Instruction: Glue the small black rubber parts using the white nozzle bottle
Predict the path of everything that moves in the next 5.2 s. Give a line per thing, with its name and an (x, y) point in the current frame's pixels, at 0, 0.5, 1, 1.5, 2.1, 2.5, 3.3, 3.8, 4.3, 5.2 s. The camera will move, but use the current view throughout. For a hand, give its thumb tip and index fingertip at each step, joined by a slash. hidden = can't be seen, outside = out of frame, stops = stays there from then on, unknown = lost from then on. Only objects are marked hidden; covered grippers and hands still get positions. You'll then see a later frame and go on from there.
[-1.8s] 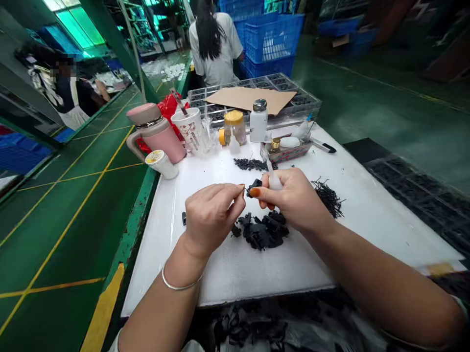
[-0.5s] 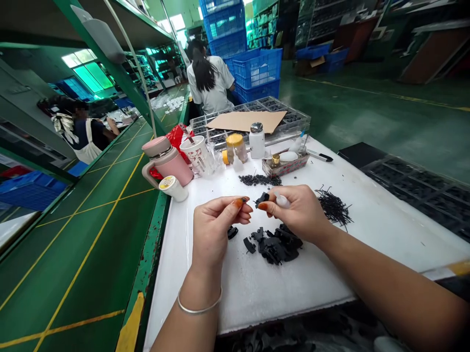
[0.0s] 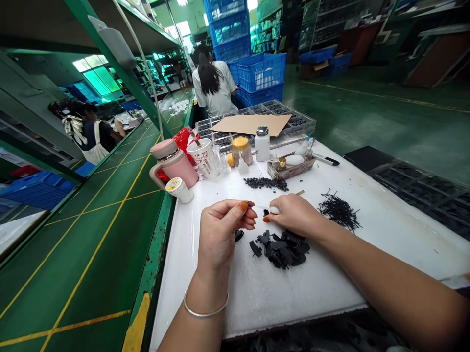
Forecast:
white nozzle glue bottle: (274, 209) (291, 217) stops
tiny black rubber part: (250, 204) (245, 202) (242, 200) (238, 198) (243, 200) (243, 201) (245, 200) (250, 205) (249, 201) (250, 207)
thin metal needle tool: (297, 194) (300, 196) (298, 194) hidden (273, 203) (266, 202) (281, 198) (283, 203) (281, 199) (298, 194)
left hand: (247, 202)/(253, 206) (244, 201)/(245, 204) (240, 200)/(237, 204) (235, 197)/(236, 201) (240, 200)/(241, 203) (240, 200)/(242, 202) (241, 203)/(245, 202) (246, 206)/(249, 206) (245, 203)/(248, 203) (245, 210)/(246, 208)
right hand: (266, 217)/(277, 219) (282, 200)/(289, 197) (302, 191)/(299, 194) (272, 207)/(263, 207) (265, 207)/(257, 207) (262, 210)/(258, 208) (262, 207)/(260, 206) (262, 211)/(266, 217) (260, 206)/(264, 214) (259, 206)/(263, 227)

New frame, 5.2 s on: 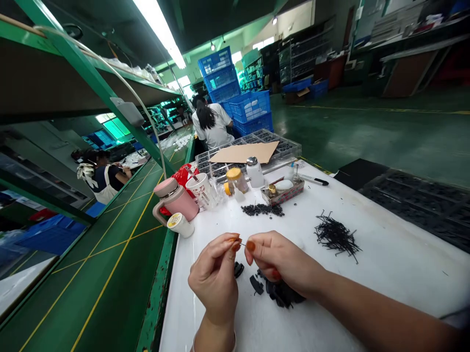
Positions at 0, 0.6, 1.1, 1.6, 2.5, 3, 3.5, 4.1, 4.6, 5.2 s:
tiny black rubber part: (239, 242) (244, 241) (241, 239) (242, 240) (227, 232) (248, 237) (253, 239) stops
thin metal needle tool: (248, 246) (253, 246) (258, 246) (266, 254) hidden hidden hidden hidden hidden hidden
left hand: (236, 246)/(236, 244) (239, 246)/(236, 243) (237, 244)/(236, 241) (237, 242)/(237, 241) (226, 233)/(225, 232) (245, 236)/(245, 237) (250, 238)/(251, 238) stops
right hand: (245, 242)/(253, 263) (251, 244)/(246, 254) (246, 256)/(253, 248) (250, 239)/(253, 261) (279, 218)/(277, 222) (251, 234)/(248, 233) (254, 236)/(255, 240) (254, 239)/(256, 242) stops

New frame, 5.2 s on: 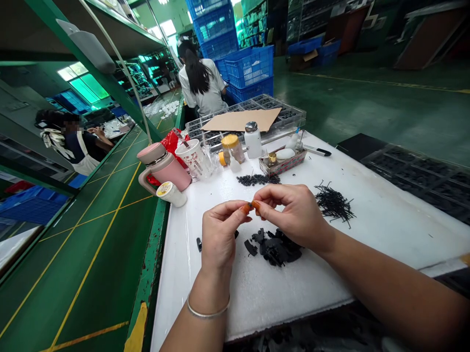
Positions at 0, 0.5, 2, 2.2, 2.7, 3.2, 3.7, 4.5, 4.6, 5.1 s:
white nozzle glue bottle: (284, 213) (284, 213) (284, 213) (280, 212) (290, 186) (275, 200) (266, 182) (290, 193) (293, 194) (294, 198)
tiny black rubber part: (251, 205) (248, 206) (231, 201) (229, 199) (231, 199) (221, 195) (221, 197) (227, 199) (228, 200) (232, 201)
left hand: (249, 206)/(249, 204) (244, 202)/(248, 207) (230, 200)/(225, 198) (228, 199)/(223, 195) (230, 199)/(227, 195) (221, 196)/(217, 192) (222, 197)/(219, 193) (228, 202)/(225, 198) (229, 202)/(225, 199) (233, 204)/(230, 199)
right hand: (256, 205)/(254, 209) (254, 206)/(252, 210) (288, 201)/(285, 202) (285, 213)/(281, 207) (286, 192)/(285, 184) (272, 205)/(272, 211) (260, 187)/(254, 186) (269, 199)/(276, 186) (270, 202)/(279, 188) (275, 208)/(282, 195)

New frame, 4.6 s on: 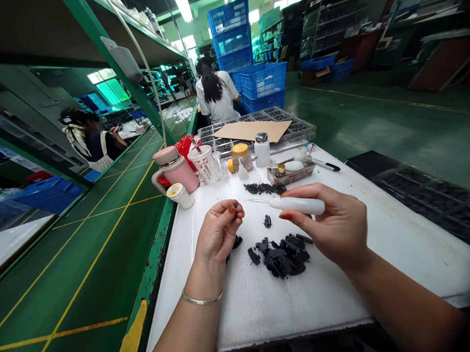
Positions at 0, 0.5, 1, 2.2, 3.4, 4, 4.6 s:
white nozzle glue bottle: (301, 205) (303, 209) (310, 200) (291, 199) stops
tiny black rubber part: (236, 205) (240, 207) (241, 208) (228, 204) (242, 212) (244, 220) (242, 240)
thin metal needle tool: (286, 210) (286, 210) (286, 210) (291, 208) (268, 212) (265, 222) (265, 237)
left hand: (238, 208)/(234, 204) (241, 210)/(239, 205) (243, 210)/(240, 206) (229, 206)/(227, 202) (244, 213)/(241, 208) (245, 222)/(240, 217) (246, 241)/(240, 236)
right hand: (278, 211)/(287, 198) (283, 217)/(291, 205) (288, 203)/(296, 195) (301, 211)/(300, 212) (283, 216)/(268, 213) (281, 229)/(269, 224) (272, 232)/(284, 256)

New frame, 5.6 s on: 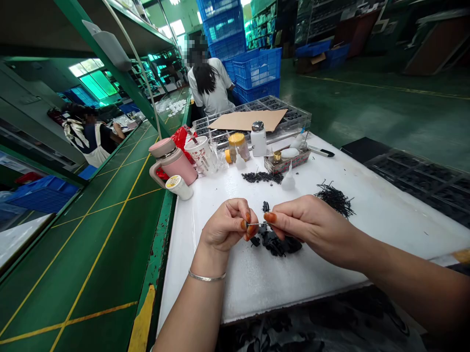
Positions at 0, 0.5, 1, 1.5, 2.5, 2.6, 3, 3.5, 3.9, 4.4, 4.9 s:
white nozzle glue bottle: (288, 181) (288, 181) (288, 181) (288, 181) (288, 181) (289, 178) (287, 172) hidden hidden hidden hidden
tiny black rubber part: (247, 225) (249, 226) (240, 221) (238, 219) (232, 200) (230, 199) (232, 199) (220, 205) (220, 221) (223, 226) (224, 227)
thin metal needle tool: (263, 224) (263, 225) (293, 201) (306, 203) hidden hidden hidden hidden hidden hidden hidden
left hand: (250, 224)/(244, 220) (252, 225)/(245, 222) (247, 220)/(236, 217) (244, 219)/(233, 218) (236, 200)/(230, 198) (235, 198)/(229, 195) (236, 196)/(230, 194) (227, 202)/(220, 206) (224, 215)/(220, 219) (229, 221)/(223, 223) (226, 222)/(224, 224)
right hand: (268, 217)/(284, 244) (263, 222)/(280, 244) (288, 188)/(312, 220) (309, 203)/(314, 207) (293, 187)/(294, 173) (290, 188)/(292, 174) (286, 179)/(287, 180) (268, 183)/(277, 172) (281, 210)/(283, 194) (282, 219)/(283, 199) (279, 222)/(280, 203)

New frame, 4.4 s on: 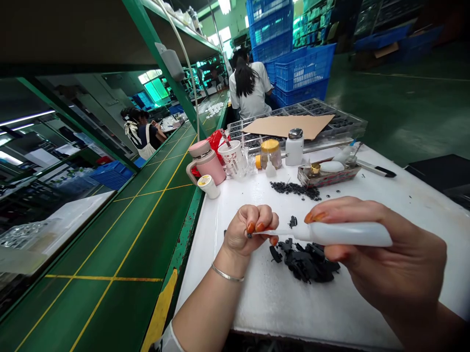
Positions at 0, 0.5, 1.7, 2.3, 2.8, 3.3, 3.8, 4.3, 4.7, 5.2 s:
white nozzle glue bottle: hidden hidden (345, 239) (345, 239) (345, 239) hidden (351, 181) (327, 204) hidden hidden
tiny black rubber part: (248, 235) (249, 236) (249, 237) (249, 237) (250, 238) (250, 238) (241, 237) (227, 231) (233, 220) (234, 218)
left hand: (256, 232)/(247, 231) (253, 233)/(248, 232) (253, 234)/(247, 234) (255, 234)/(248, 235) (255, 233)/(248, 235) (255, 235)/(247, 234) (249, 234)/(243, 235) (231, 226)/(231, 230) (243, 218)/(235, 218) (242, 218)/(233, 217)
right hand: (318, 246)/(322, 224) (314, 248)/(319, 228) (313, 249)/(322, 231) (314, 251)/(321, 228) (315, 250)/(323, 230) (315, 252)/(322, 229) (331, 183)/(350, 169) (315, 207)/(316, 199) (305, 217)/(301, 220) (293, 225)/(296, 226)

